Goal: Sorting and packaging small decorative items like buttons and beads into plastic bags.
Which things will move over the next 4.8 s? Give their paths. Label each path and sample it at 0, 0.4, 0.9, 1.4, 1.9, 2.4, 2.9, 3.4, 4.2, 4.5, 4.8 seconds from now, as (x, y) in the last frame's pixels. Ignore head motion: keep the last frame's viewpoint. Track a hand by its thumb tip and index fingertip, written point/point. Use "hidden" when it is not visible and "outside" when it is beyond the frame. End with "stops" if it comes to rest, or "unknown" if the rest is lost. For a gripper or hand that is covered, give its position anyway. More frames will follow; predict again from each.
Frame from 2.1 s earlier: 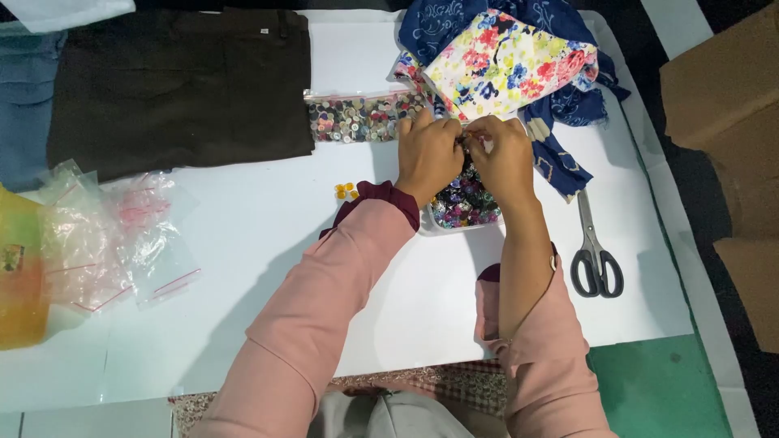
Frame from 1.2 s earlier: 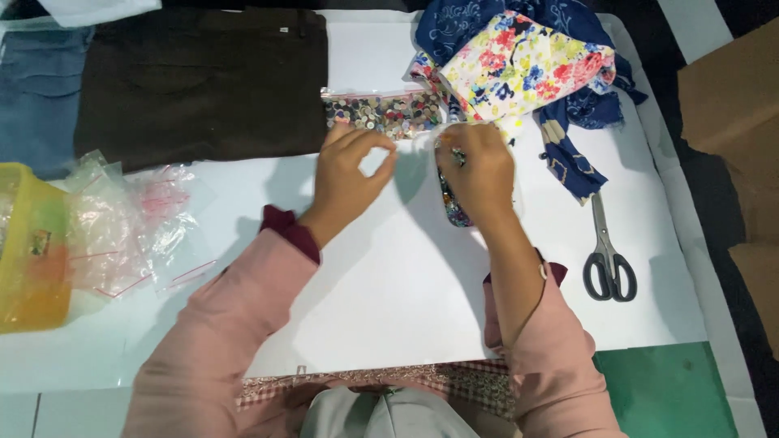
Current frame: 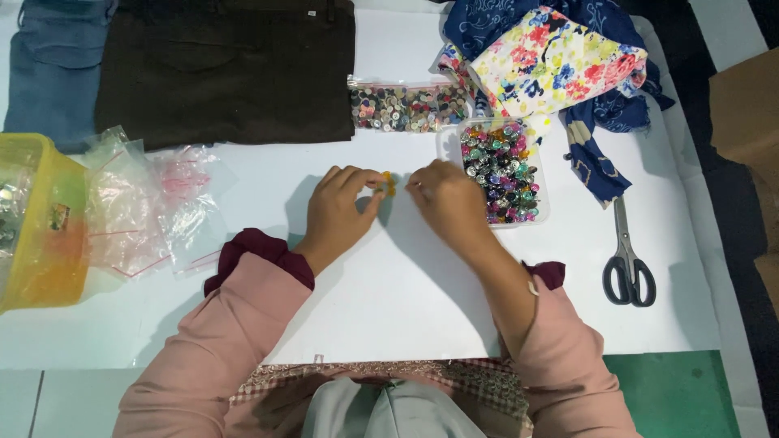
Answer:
small clear zip bag: (198, 246) (198, 246) (198, 246) (198, 246) (198, 246) (198, 246) (198, 246) (215, 241) (222, 237) (308, 228) (369, 204)
left hand: (379, 193)/(382, 181) (459, 206)/(460, 200) (467, 196)/(465, 205) (475, 193)/(473, 191) (365, 205)/(367, 199) (367, 201)/(373, 195) (373, 210)/(378, 197) (224, 261)/(214, 234) (183, 265)/(165, 245) (283, 262)/(265, 225) (351, 202)/(352, 196)
right hand: (413, 186)/(410, 182) (540, 184)/(533, 175) (535, 194)/(527, 181) (531, 193)/(525, 178) (418, 181)/(417, 188) (402, 194)/(405, 200) (396, 199)/(394, 199) (267, 259)/(272, 262) (246, 235)/(216, 222) (318, 231)/(295, 210) (377, 197)/(361, 173)

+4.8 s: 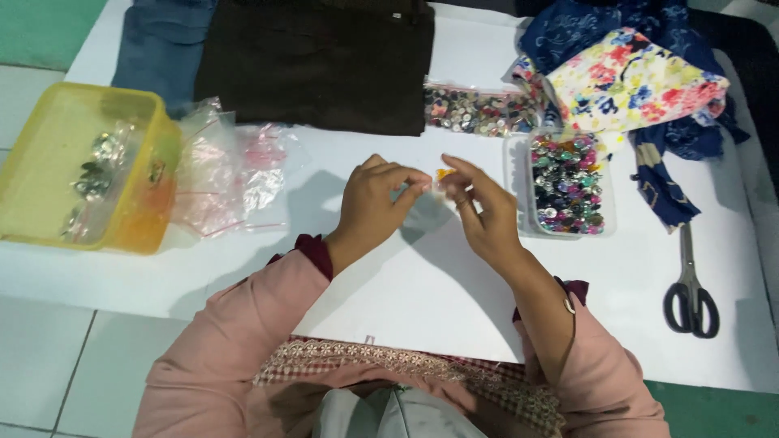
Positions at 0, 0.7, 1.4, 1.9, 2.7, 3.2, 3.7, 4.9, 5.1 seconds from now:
small clear zip bag: (435, 195) (433, 180) (442, 189) (440, 195) (435, 193) (424, 179) stops
left hand: (424, 188)/(426, 182) (430, 177)/(422, 184) (442, 181)/(435, 185) (448, 207)/(441, 192) (446, 204)/(448, 173) (439, 189)/(435, 157) (441, 191)/(437, 154) (444, 194)/(440, 152) (447, 195)/(442, 153)
right hand: (453, 185)/(444, 158) (446, 183)/(443, 183) (451, 182)/(449, 185) (453, 189)/(445, 186) (453, 189)/(449, 179) (455, 198)/(450, 187) (443, 201)/(442, 190) (461, 190)/(455, 178) (457, 194)/(452, 180)

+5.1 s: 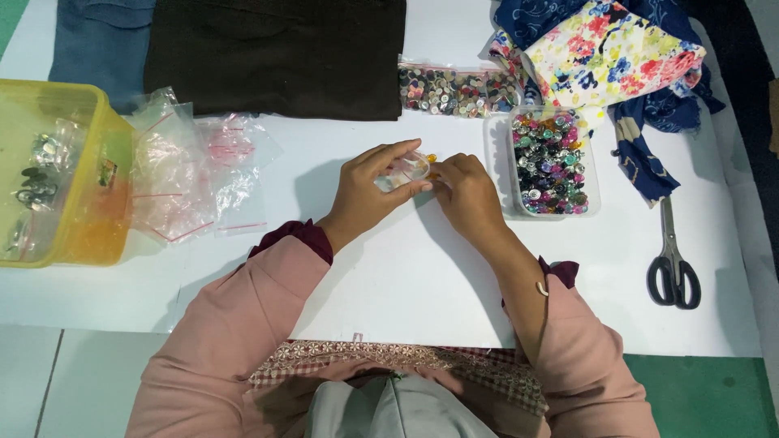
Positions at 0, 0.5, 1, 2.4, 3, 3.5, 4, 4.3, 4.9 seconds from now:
left hand: (427, 185)/(420, 141) (428, 187)/(420, 142) (425, 191)/(426, 148) (428, 190)/(424, 145) (430, 188)/(423, 143) (413, 162)/(407, 118) (426, 179)/(414, 122) (433, 191)/(426, 131) (416, 173)/(421, 129)
right hand: (438, 183)/(433, 169) (438, 188)/(433, 175) (429, 169)/(426, 156) (442, 156)/(443, 148) (432, 165)/(429, 151) (432, 167)/(421, 162) (445, 158)/(441, 149) (432, 169)/(430, 160) (430, 169)/(426, 163)

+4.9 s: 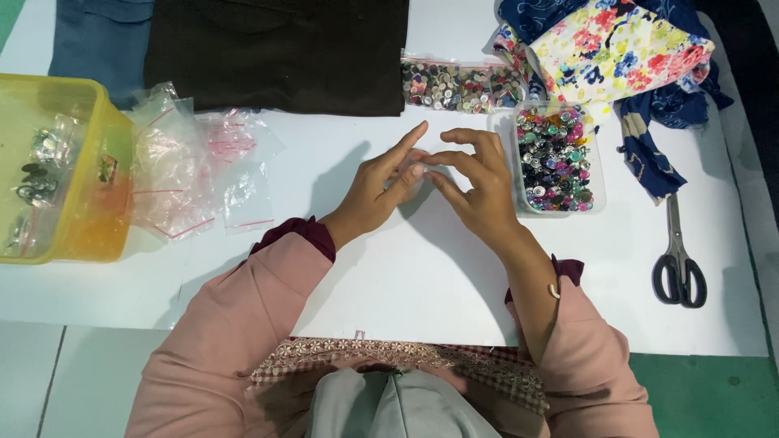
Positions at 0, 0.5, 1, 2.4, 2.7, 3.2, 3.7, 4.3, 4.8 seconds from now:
small clear zip bag: (414, 172) (427, 157) (409, 181) outside (18, 221) (29, 227) outside hidden hidden
left hand: (418, 169)/(423, 125) (425, 183)/(427, 138) (417, 201)/(414, 157) outside outside/(15, 257) (19, 231)/(37, 267) outside (483, 171)/(484, 159) (536, 168)/(545, 143)
right hand: (432, 165)/(428, 159) (449, 154)/(452, 154) (423, 175)/(429, 160) (52, 232)/(48, 234) (52, 218)/(54, 212) (77, 219)/(83, 219) (77, 186)/(82, 199) (535, 153)/(532, 138) (569, 156)/(571, 140)

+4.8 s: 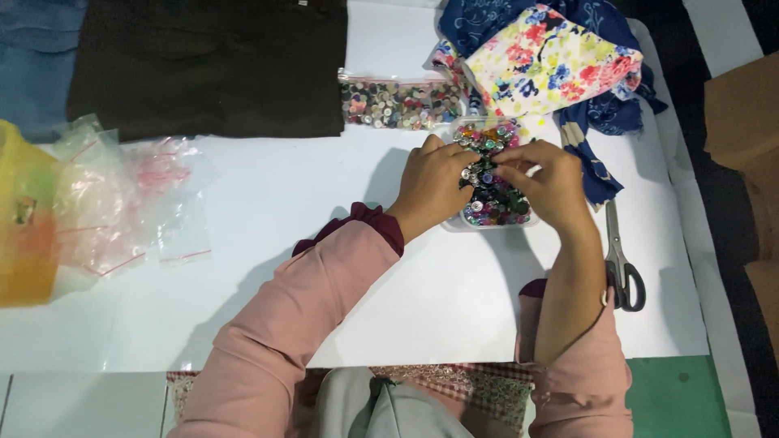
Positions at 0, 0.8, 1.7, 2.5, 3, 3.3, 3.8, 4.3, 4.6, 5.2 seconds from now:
shiny gray button: hidden hidden hidden hidden hidden (375, 166) (352, 157) stops
left hand: (468, 185)/(475, 160) (468, 173)/(480, 159) (463, 176)/(460, 166) (466, 181)/(477, 167) (464, 172)/(461, 164) (384, 173)/(384, 159) (348, 166)/(351, 152) (345, 155)/(350, 147) (390, 161)/(399, 154) (461, 151)/(460, 152)
right hand: (497, 173)/(497, 157) (488, 171)/(486, 156) (486, 167)/(485, 159) (487, 165)/(487, 159) (489, 159)/(489, 155) (442, 158)/(432, 156) (369, 161)/(361, 153) (377, 165)/(367, 149) (480, 128)/(473, 115) (482, 157)/(479, 146)

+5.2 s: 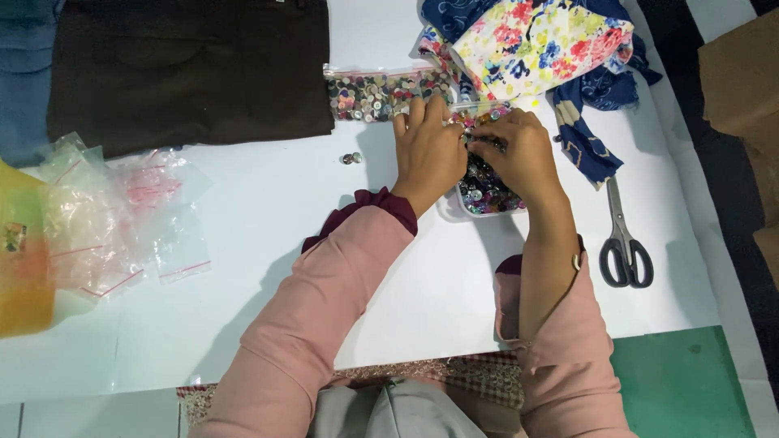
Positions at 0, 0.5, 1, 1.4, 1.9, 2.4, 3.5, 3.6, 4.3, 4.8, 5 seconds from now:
left hand: (457, 139)/(456, 140) (458, 143)/(457, 143) (478, 115)/(474, 118) (479, 115)/(474, 114) (389, 143)/(386, 141) (335, 175)/(333, 170) (454, 173)/(461, 166) (462, 178)/(465, 167) (468, 164)/(475, 159) (399, 170)/(408, 163) (359, 174)/(365, 165)
right hand: (478, 144)/(475, 133) (478, 144)/(477, 135) (498, 120)/(495, 120) (483, 121)/(479, 125) (395, 155)/(397, 144) (356, 167)/(354, 162) (502, 164)/(496, 154) (499, 171)/(490, 163) (494, 170)/(492, 162) (467, 156)/(475, 157) (425, 162)/(430, 165)

